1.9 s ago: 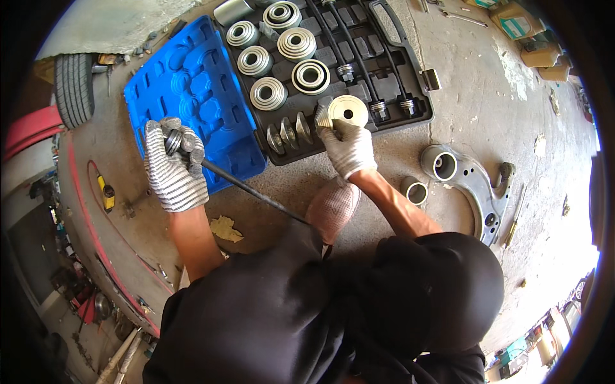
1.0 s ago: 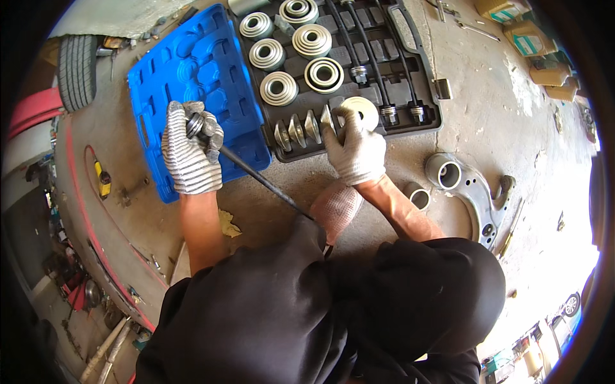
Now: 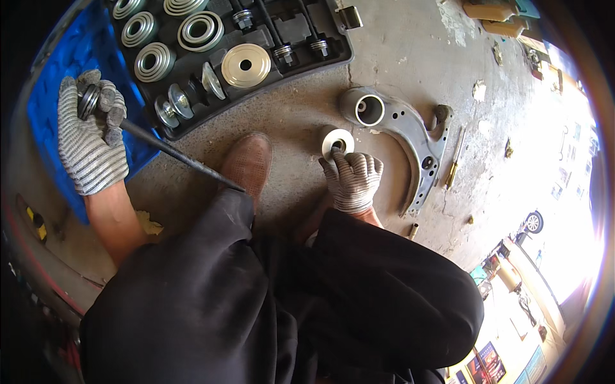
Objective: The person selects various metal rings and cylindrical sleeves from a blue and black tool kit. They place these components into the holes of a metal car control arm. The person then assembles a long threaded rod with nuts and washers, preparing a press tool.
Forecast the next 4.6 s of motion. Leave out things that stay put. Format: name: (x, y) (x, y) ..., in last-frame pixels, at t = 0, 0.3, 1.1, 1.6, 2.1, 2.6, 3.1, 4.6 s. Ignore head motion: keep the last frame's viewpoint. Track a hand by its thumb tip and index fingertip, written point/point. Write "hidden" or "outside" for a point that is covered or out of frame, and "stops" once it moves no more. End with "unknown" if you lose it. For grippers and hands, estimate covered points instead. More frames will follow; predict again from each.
long black threaded rod with nut: (167, 149) (171, 151) (173, 149) (328, 89) (375, 178) (369, 182) (366, 180) (141, 231)
cylindrical steel sleeve: hidden hidden hidden (398, 168) (398, 184) (390, 187) (390, 183) (146, 201)
stepped silver metal disc: (337, 144) (336, 146) (333, 142) (431, 175) (427, 193) (413, 200) (419, 194) (204, 82)
left hand: (69, 87)/(98, 75) (72, 88)/(101, 76) (78, 82)/(108, 77) (390, 145)/(379, 96) (385, 212)/(392, 167) (383, 216)/(379, 178) (382, 211)/(387, 169) (164, 212)/(145, 200)
right hand: (326, 164)/(339, 147) (316, 158)/(348, 124) (321, 148)/(345, 123) (404, 189)/(404, 142) (401, 205)/(412, 157) (379, 248)/(404, 154) (394, 224)/(400, 151) (200, 79)/(219, 68)

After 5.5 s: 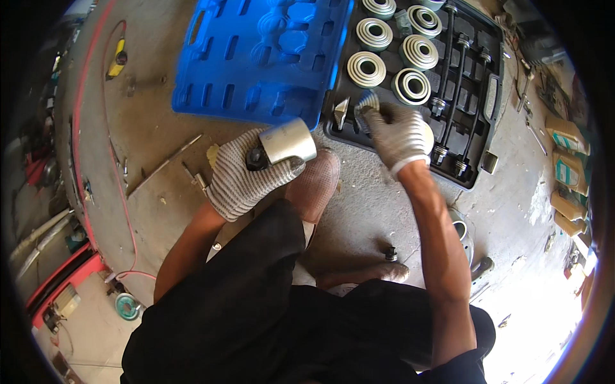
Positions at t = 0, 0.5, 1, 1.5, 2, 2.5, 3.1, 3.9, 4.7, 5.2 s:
long black threaded rod with nut: (257, 157) (277, 160) (279, 175) (271, 176) (279, 176) (280, 165) (215, 123) (290, 137) (423, 197) (476, 183)
cylindrical steel sleeve: (287, 143) (312, 143) (314, 157) (307, 161) (315, 161) (325, 155) (356, 175) (401, 160) (330, 170) (382, 175)
stepped silver metal disc: (366, 106) (353, 130) (355, 140) (351, 155) (347, 153) (354, 142) (361, 149) (371, 152) (305, 161) (351, 176)
left hand: (300, 166)/(284, 141) (325, 176)/(303, 135) (327, 192)/(311, 140) (320, 194)/(306, 146) (322, 194)/(307, 149) (325, 178)/(302, 123) (65, 101)/(96, 99) (181, 103)/(186, 112) (338, 166)/(346, 156) (345, 134)/(388, 157)
right hand: (364, 106)/(368, 116) (353, 160)/(346, 136) (359, 191)/(343, 141) (356, 211)/(341, 162) (326, 194)/(331, 136) (356, 158)/(336, 129) (363, 186)/(340, 146) (434, 140)/(376, 125) (432, 155)/(347, 131) (482, 155)/(450, 181)

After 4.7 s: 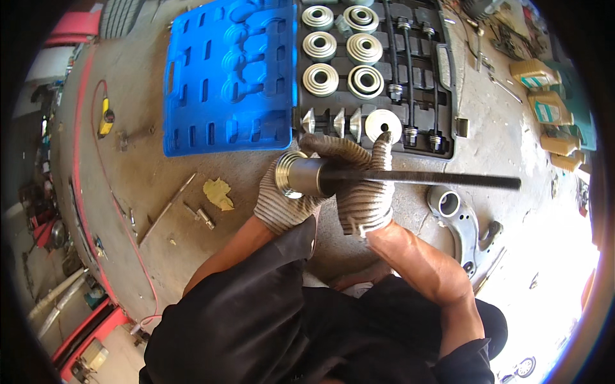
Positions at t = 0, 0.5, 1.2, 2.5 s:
long black threaded rod with nut: (399, 177) (442, 146) (456, 181) (284, 103)
cylindrical steel sleeve: (311, 178) (352, 166) (388, 167) (235, 153)
stepped silver metal disc: (287, 175) (325, 175) (359, 165) hidden
left hand: (316, 171)/(324, 162) (308, 139)/(357, 150) (371, 135)/(389, 145) (227, 122)/(247, 116)
right hand: (389, 133)/(310, 137) (442, 120)/(412, 151) (392, 190)/(411, 143) (296, 123)/(301, 125)

